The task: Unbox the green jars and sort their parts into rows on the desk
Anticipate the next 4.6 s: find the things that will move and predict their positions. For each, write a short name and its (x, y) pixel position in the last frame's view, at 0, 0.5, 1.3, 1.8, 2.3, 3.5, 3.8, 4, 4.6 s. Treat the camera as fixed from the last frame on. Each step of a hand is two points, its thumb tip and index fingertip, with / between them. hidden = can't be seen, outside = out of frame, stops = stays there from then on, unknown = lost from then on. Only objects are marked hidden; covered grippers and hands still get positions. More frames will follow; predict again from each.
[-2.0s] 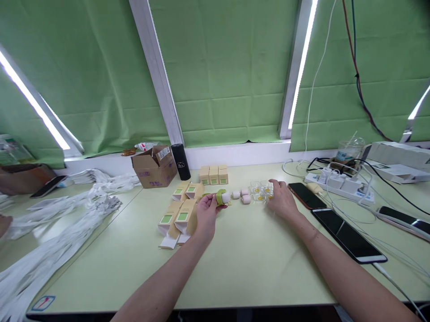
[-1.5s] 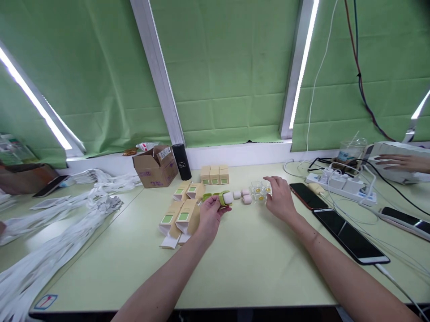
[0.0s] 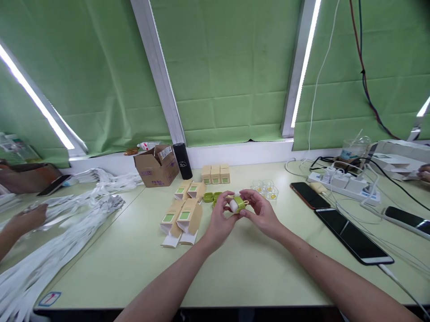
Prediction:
green jar shell: (240, 203) (240, 202) (233, 206) (233, 204) (233, 204) (236, 203) (236, 202) (235, 200) (225, 194)
small white inner pot: (234, 205) (233, 202) (239, 206) (240, 205) (240, 204) (243, 200) (244, 198) (251, 191) (255, 189)
left hand: (244, 213)/(234, 196) (240, 209)/(233, 196) (241, 213)/(238, 200) (237, 208)/(238, 198) (235, 208)/(237, 198) (239, 210)/(237, 196) (238, 208)/(235, 196) (234, 205)/(231, 194) (224, 197)/(220, 189)
right hand: (241, 210)/(241, 194) (244, 202)/(245, 191) (243, 210)/(234, 199) (244, 210)/(235, 198) (242, 208)/(235, 199) (245, 205)/(240, 196) (246, 198)/(241, 194) (256, 189)/(247, 191) (253, 191)/(251, 182)

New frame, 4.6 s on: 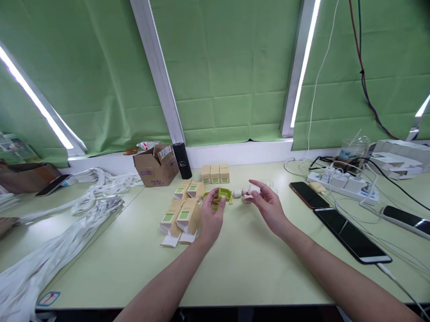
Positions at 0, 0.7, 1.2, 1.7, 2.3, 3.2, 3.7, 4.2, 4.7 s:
green jar shell: (224, 194) (223, 193) (223, 194) (223, 194) (222, 193) (227, 195) (231, 194) (238, 201) (242, 201)
small white inner pot: (254, 189) (237, 195) stops
left hand: (224, 197)/(219, 189) (221, 196)/(217, 189) (222, 196)/(217, 189) (222, 196)/(217, 188) (222, 197)/(217, 189) (227, 202)/(221, 191) (232, 202)/(223, 193) (235, 204)/(241, 212) (235, 203)/(232, 195)
right hand: (253, 191)/(250, 182) (245, 199)/(238, 194) (245, 201)/(235, 196) (245, 202)/(235, 194) (252, 196)/(248, 196) (251, 204)/(248, 201) (247, 204)/(244, 193) (239, 212)/(239, 193) (241, 209)/(241, 195)

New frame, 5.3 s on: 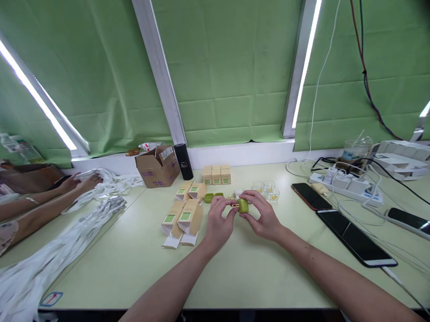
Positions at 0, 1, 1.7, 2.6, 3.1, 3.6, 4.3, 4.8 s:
green jar shell: (243, 206) (240, 206) (239, 203) (240, 208) (240, 207) (240, 205) (236, 203) (223, 191)
small gold metal clasp: (234, 205) hidden hidden hidden hidden hidden (240, 205) (245, 200)
left hand: (236, 207)/(237, 206) (238, 209)/(236, 197) (238, 210)/(238, 197) (242, 214)/(242, 202) (241, 212)/(241, 201) (241, 211)/(240, 200) (235, 208)/(235, 197) (222, 194)/(219, 193)
right hand: (243, 213)/(239, 198) (241, 212)/(231, 200) (246, 210)/(239, 198) (247, 206)/(241, 209) (247, 205)/(242, 209) (247, 206)/(243, 211) (245, 209)/(242, 212) (250, 201)/(246, 202)

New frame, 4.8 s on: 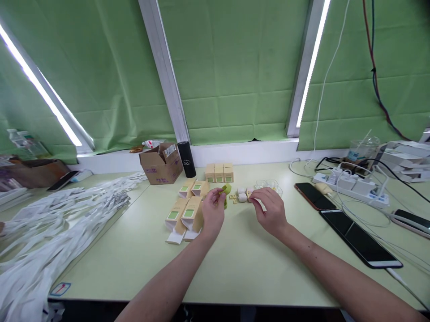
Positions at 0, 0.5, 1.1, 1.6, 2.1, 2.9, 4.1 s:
green jar shell: (226, 189) (213, 187) (214, 188) (216, 186) (210, 187) (214, 204) hidden
small gold metal clasp: (248, 198) (233, 198) (230, 202) stops
left hand: (225, 192)/(222, 191) (210, 188)/(214, 193) (210, 189)/(214, 194) (211, 187)/(214, 193) (207, 192)/(211, 198) (210, 206)/(211, 215) (217, 211)/(218, 217)
right hand: (253, 199)/(250, 200) (239, 198)/(237, 202) (234, 200)/(233, 203) (244, 222)/(241, 224) stops

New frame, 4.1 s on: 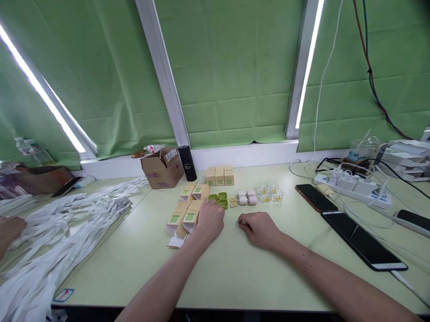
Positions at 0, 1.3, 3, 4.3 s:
small tan carton with green label: (220, 179) (220, 179) (233, 175) (238, 215)
left hand: (218, 215)/(219, 220) (209, 192)/(211, 195) (230, 178)/(227, 169) (237, 226)/(230, 206)
right hand: (245, 225)/(241, 227) (244, 225)/(242, 227) (249, 215)/(246, 218) (257, 214)/(257, 215)

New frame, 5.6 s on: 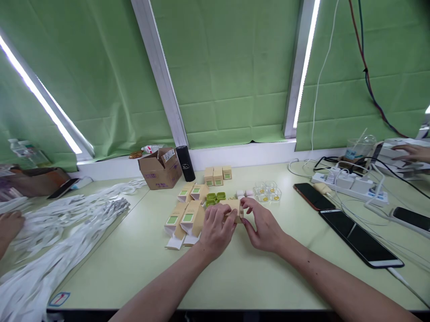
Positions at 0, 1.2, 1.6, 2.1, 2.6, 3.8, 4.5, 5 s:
small tan carton with green label: (232, 210) (238, 209) (238, 209) (235, 209) (236, 208) (219, 195) (223, 199) (234, 207)
green jar with clear cover: hidden hidden (234, 208) (235, 208) (240, 211) (246, 214) stops
left hand: (230, 219)/(238, 213) (236, 220)/(235, 210) (235, 217)/(233, 198) (232, 217)/(232, 197) (232, 218)/(238, 200) (214, 197)/(209, 188) (220, 201)/(223, 195) (223, 203)/(229, 196)
right hand: (245, 220)/(241, 209) (260, 201)/(259, 193) (257, 208)/(242, 204) (246, 210)/(242, 210) (243, 208)/(245, 213) (247, 205)/(248, 209) (245, 209)/(243, 203) (240, 212)/(237, 207)

